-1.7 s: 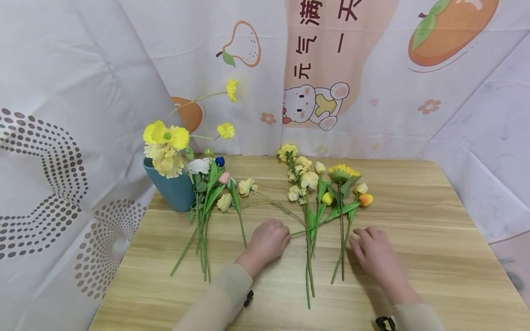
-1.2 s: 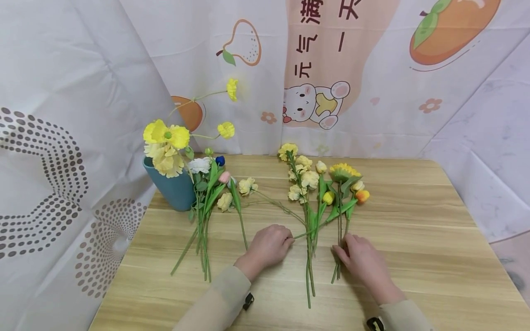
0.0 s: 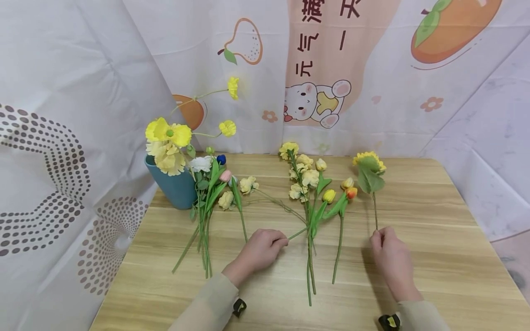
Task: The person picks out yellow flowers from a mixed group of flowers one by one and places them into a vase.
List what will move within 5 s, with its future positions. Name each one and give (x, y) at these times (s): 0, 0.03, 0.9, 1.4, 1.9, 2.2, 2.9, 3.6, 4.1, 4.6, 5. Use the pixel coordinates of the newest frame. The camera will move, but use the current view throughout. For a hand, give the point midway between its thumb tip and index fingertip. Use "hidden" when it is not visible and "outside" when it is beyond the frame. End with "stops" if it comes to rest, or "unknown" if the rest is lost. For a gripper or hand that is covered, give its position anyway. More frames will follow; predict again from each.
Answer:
orange-yellow tulip: (329, 215) (330, 215) (342, 219) (305, 187) (265, 177) (242, 164) (219, 173) (203, 126) (204, 135) (208, 143) (188, 141)
sunflower: (373, 188) (373, 188) (371, 198) stops
left hand: (292, 244) (292, 244) (290, 240) (253, 204) (202, 187) (177, 175) (156, 169) (161, 167) (160, 168) (165, 167) (164, 162)

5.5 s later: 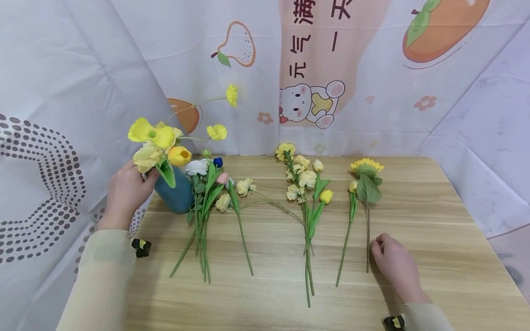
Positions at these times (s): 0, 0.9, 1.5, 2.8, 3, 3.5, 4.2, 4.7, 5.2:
orange-yellow tulip: (168, 165) (142, 170) (127, 168) (140, 170) stops
left hand: (153, 169) (150, 166) (150, 167) (231, 200) (259, 207) (281, 211) (284, 205) stops
right hand: (383, 246) (383, 238) (386, 235) (388, 236) unknown

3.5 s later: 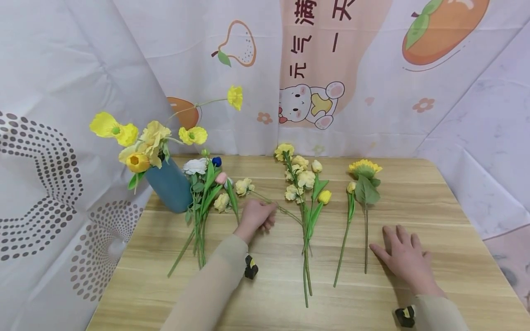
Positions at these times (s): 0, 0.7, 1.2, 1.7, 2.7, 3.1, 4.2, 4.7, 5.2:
yellow carnation: (291, 174) (291, 174) (291, 174) (291, 174) (291, 174) (291, 174) (291, 174) (284, 183) (281, 185)
cream tulip: (316, 188) (316, 188) (316, 188) (318, 189) (330, 196) (332, 195) (332, 193) (336, 188) (336, 188)
left hand: (280, 211) (283, 205) (284, 202) (287, 203) (319, 253) (320, 243) (308, 246) (305, 251) (307, 256)
right hand: (385, 237) (386, 234) (330, 244) (313, 254) (344, 238) (348, 248) (335, 230) (341, 222) (337, 214)

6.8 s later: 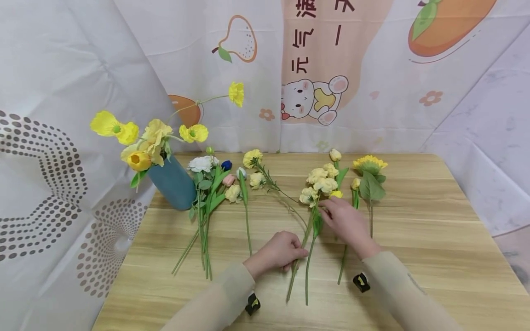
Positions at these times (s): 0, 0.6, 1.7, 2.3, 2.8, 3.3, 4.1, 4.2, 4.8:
pale yellow rose spray: (314, 204) (319, 188) (326, 191) (328, 192) (312, 207) (304, 203) (290, 172) (289, 172) (273, 144)
yellow carnation: (277, 188) (277, 189) (270, 175) (265, 179) (280, 175) (332, 159) (351, 181) (343, 186) (339, 190)
pale blue tulip: (245, 201) (245, 201) (245, 201) (245, 201) (245, 201) (245, 201) (266, 188) (271, 188) (282, 193)
left hand: (310, 259) (312, 263) (310, 269) (309, 270) (306, 264) (293, 255) (283, 234) (280, 231) (255, 214)
right hand: (325, 209) (306, 208) (294, 191) (296, 191) (313, 187) (362, 178) (386, 208) (383, 209) (375, 216)

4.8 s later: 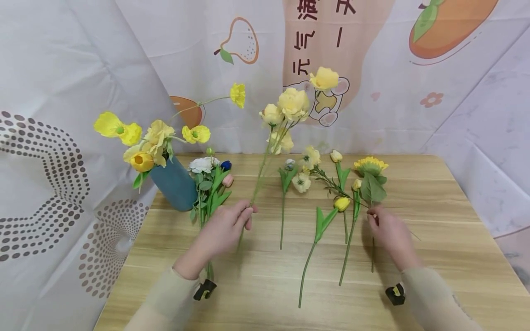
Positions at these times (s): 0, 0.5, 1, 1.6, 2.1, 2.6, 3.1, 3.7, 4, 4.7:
pale yellow rose spray: (274, 145) (258, 138) (252, 131) (224, 107) (199, 98) (192, 110) (185, 105) (181, 120) (175, 122) (169, 121)
yellow carnation: (340, 191) (340, 192) (340, 192) (340, 192) (340, 192) (340, 192) (340, 192) (340, 192) (339, 190) (312, 199)
left hand: (256, 215) (208, 179) (196, 154) (170, 155) (168, 149) (168, 155) (171, 143) (167, 153) (165, 154) (235, 188)
right hand: (376, 217) (373, 224) (368, 228) (371, 234) (373, 238) (375, 239) (377, 238) (399, 225) (395, 225) (333, 244)

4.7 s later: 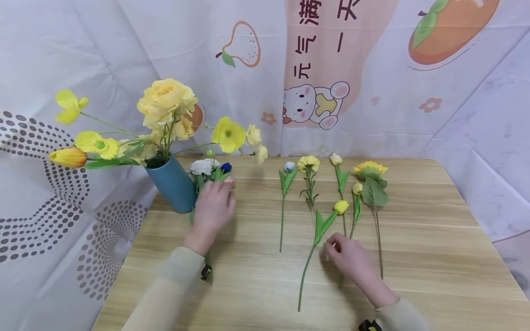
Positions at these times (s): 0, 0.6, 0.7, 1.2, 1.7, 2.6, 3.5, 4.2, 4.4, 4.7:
yellow carnation: (311, 202) (303, 204) (302, 205) (302, 204) (296, 202) (285, 206) (276, 195) (292, 193) (298, 195) (306, 199)
left hand: (235, 190) (284, 217) (289, 218) (312, 229) (299, 224) (274, 219) (255, 204) (252, 197) (256, 196) (262, 195)
right hand: (332, 248) (314, 257) (321, 253) (377, 228) (400, 228) (398, 233) stops

